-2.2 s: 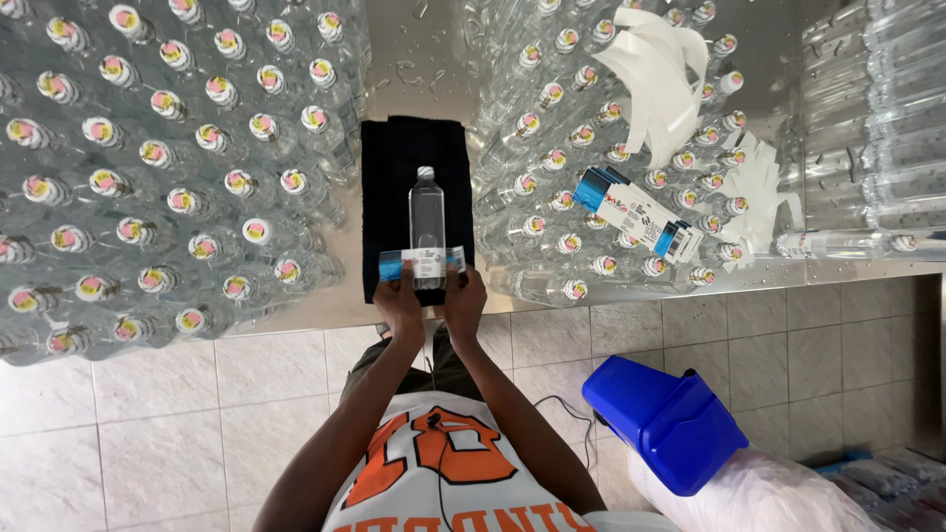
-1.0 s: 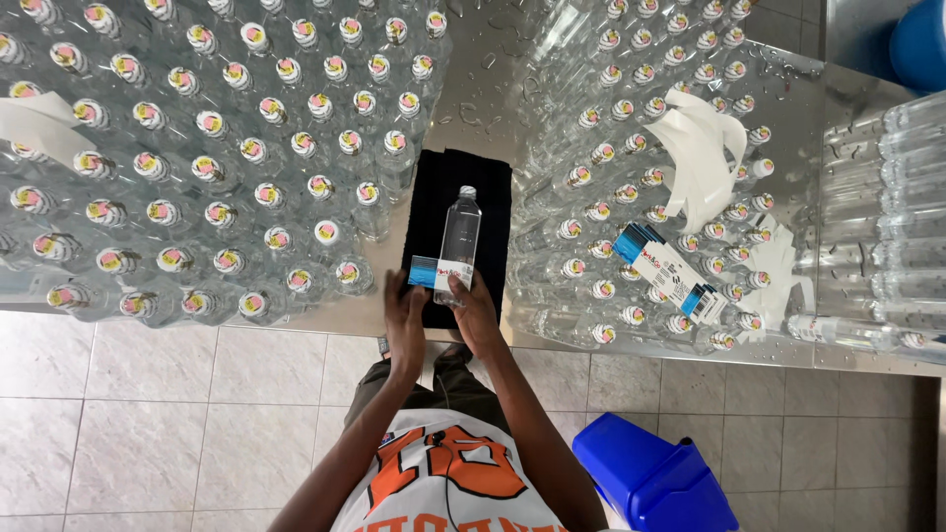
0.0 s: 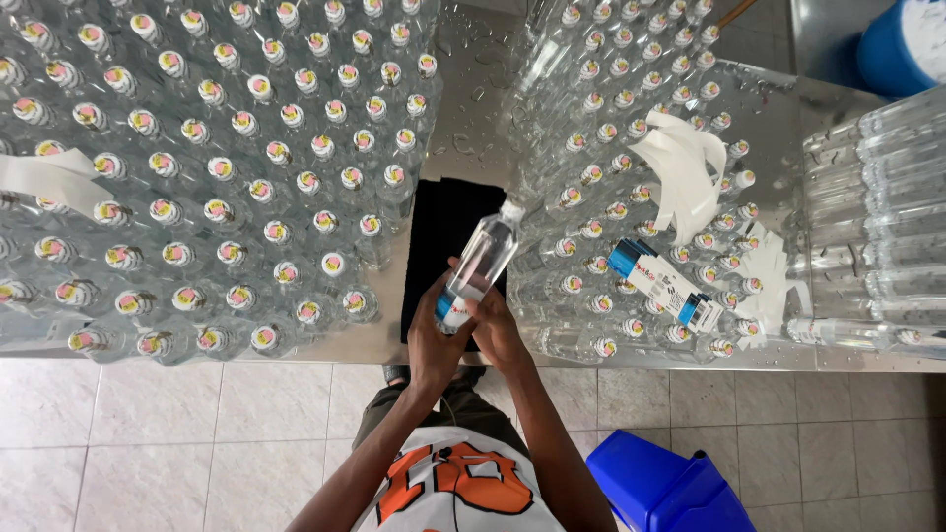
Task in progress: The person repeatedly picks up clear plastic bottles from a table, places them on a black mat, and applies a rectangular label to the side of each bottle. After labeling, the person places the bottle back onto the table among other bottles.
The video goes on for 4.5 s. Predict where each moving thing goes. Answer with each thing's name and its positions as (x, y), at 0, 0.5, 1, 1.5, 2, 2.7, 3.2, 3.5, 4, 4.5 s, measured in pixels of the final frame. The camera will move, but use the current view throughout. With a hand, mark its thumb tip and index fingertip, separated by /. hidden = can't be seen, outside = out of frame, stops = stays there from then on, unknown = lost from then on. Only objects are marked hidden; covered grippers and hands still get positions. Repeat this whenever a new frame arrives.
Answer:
clear plastic bottle: (479, 269) (480, 189) (452, 66) (442, 75) stops
blue and white label: (455, 309) (457, 208) hidden hidden hidden hidden hidden hidden hidden hidden
clear plastic bottle: hidden hidden hidden (558, 48) (546, 59) (549, 159) (467, 292) (484, 291) stops
blue and white label: hidden hidden hidden hidden (647, 295) (666, 285) (659, 277) (608, 284) (516, 300) (501, 318)
left hand: (479, 315)/(444, 272) (463, 308)/(425, 267) (415, 383)/(414, 341) (474, 277)/(472, 253) (537, 79)/(537, 18) (530, 161)/(487, 133) (477, 274)/(441, 262) (493, 273)/(459, 246) (476, 264)/(478, 255) (474, 312)/(477, 299)
right hand: (465, 299)/(457, 265) (469, 190)/(494, 173) (441, 84)/(455, 45) (507, 112)/(500, 83) (650, 335)/(656, 308) (679, 317)/(678, 304) (677, 304)/(673, 295) (630, 313)/(630, 297) (549, 323)/(556, 299) (489, 326)/(497, 300)

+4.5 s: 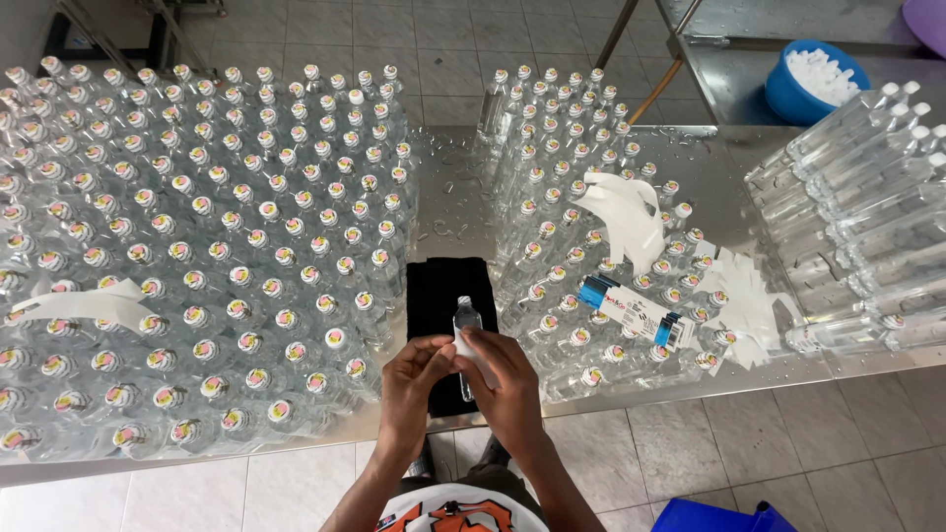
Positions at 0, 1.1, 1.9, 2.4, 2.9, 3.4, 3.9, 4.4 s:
blue and white label: (473, 352) (491, 343) (631, 341) (685, 348) (687, 335) (819, 350) (663, 288) (499, 311)
white backing strip: hidden (534, 361) (629, 372) (662, 356) (694, 340) (615, 214) (663, 209) hidden
left hand: (450, 352)/(452, 341) (462, 326)/(463, 325) (594, 348)/(588, 324) (696, 372)/(680, 333) (677, 325)/(680, 335) (587, 172)/(589, 176) (614, 291)/(616, 287) (474, 316)/(465, 306)
right hand: (462, 359)/(463, 334) (552, 382)/(550, 381) (671, 333)/(662, 328) (694, 356)/(687, 349) (701, 345)/(694, 335) (863, 383)/(861, 373) (702, 300)/(691, 289) (545, 303)/(515, 290)

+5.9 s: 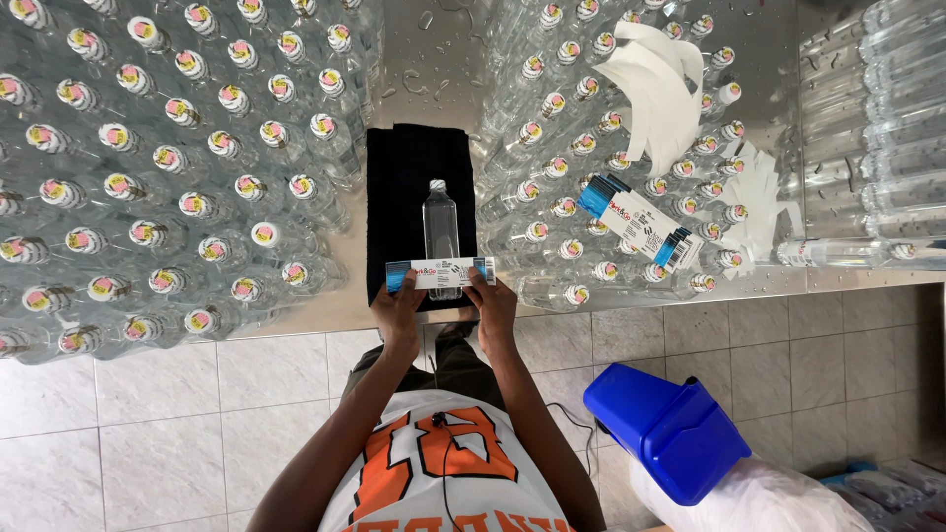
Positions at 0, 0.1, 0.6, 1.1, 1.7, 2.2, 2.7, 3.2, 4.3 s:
clear plastic bottle: (440, 241) (440, 241) (440, 241) (440, 241) (440, 241) (440, 241) (433, 241) (450, 224) (343, 239)
blue and white label: (440, 273) (441, 273) (439, 273) (439, 274) (428, 274) (418, 267) (419, 268) (413, 248) hidden
left hand: (413, 272)/(410, 275) (413, 273)/(410, 276) (412, 273)/(410, 276) (412, 274)/(409, 278) (411, 273)/(410, 278) (406, 271)/(403, 277) (409, 264)/(404, 270) (440, 305)/(412, 270) (372, 324)/(350, 297)
right hand: (470, 269)/(470, 275) (471, 268)/(470, 276) (471, 269)/(470, 276) (468, 271)/(469, 274) (461, 276)/(470, 265) (457, 269)/(456, 251) (407, 248)/(432, 244) (415, 257)/(430, 218) (333, 254)/(345, 207)

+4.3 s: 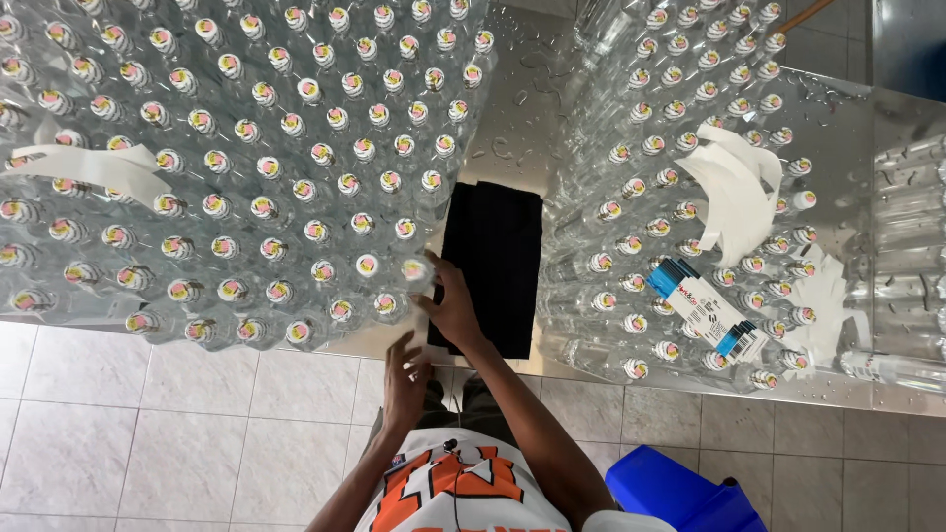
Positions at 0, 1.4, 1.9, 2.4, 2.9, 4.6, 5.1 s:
clear plastic bottle: hidden (571, 269) (515, 290) (492, 299) stops
blue and white label: hidden (697, 308) (718, 317) (639, 349) (620, 321) (574, 303) (534, 294)
left hand: (427, 360)/(412, 330) (566, 287)/(551, 249) (526, 257)/(482, 239) (500, 268)/(468, 259) (369, 445)/(406, 458) unknown
right hand: (410, 289)/(428, 249) (693, 344)/(701, 321) (741, 360)/(748, 351) (680, 381)/(681, 362) (629, 364)/(636, 351) (569, 339)/(577, 327) (552, 333)/(556, 314)

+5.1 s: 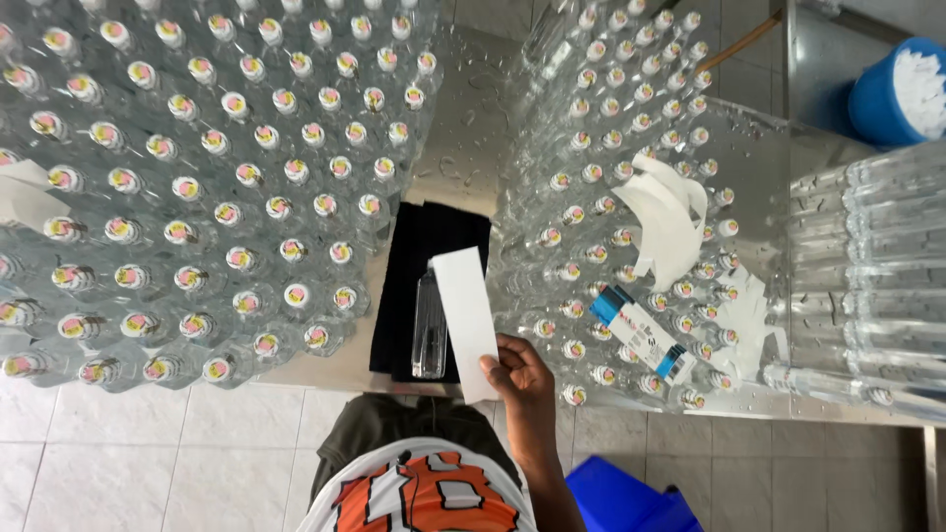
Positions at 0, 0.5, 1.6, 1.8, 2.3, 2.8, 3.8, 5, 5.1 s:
blue and white label: (467, 324) (450, 345) (491, 427) (505, 412) (547, 362) (630, 398) (706, 409) (788, 378) (737, 361)
white backing strip: hidden hidden hidden hidden (594, 390) (622, 450) (712, 421) (699, 244) (699, 244)
right hand: (485, 364)/(490, 344) (475, 385)/(478, 361) (477, 422)/(488, 392) (505, 410)/(510, 383) (601, 403)/(597, 395) (651, 401)/(642, 387) (717, 416)/(709, 407) (811, 408)/(810, 394) (764, 388)/(759, 373)

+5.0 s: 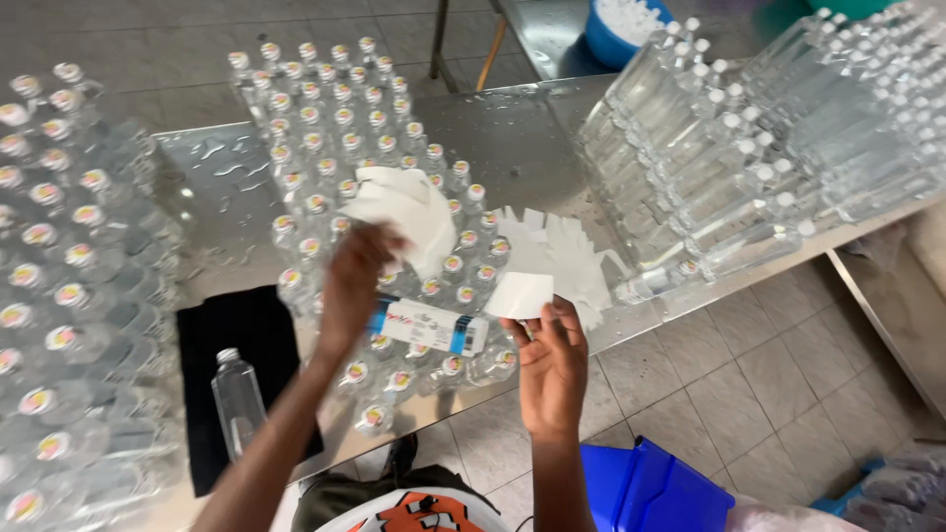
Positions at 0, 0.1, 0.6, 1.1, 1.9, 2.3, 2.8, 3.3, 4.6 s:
clear plastic bottle: (241, 406) (241, 406) (241, 406) (241, 406) (241, 406) (241, 406) (241, 406) (224, 408) (208, 486)
blue and white label: (520, 297) (458, 306) (214, 392) (246, 437) (255, 440) (260, 439) (256, 439) (246, 438) (214, 496)
left hand: (377, 248)/(386, 241) (411, 328)/(412, 299) (178, 416)/(174, 407) (202, 451)/(207, 457) (222, 453)/(223, 455) (227, 453)/(229, 459) (236, 450)/(236, 467) (230, 445)/(234, 457) (239, 512)/(201, 477)
right hand: (546, 314)/(546, 301) (490, 318)/(487, 307) (248, 462)/(238, 459) (284, 425)/(294, 431) (290, 427)/(298, 440) (290, 429)/(298, 439) (285, 431)/(295, 432) (265, 424)/(273, 411) (196, 523)/(213, 485)

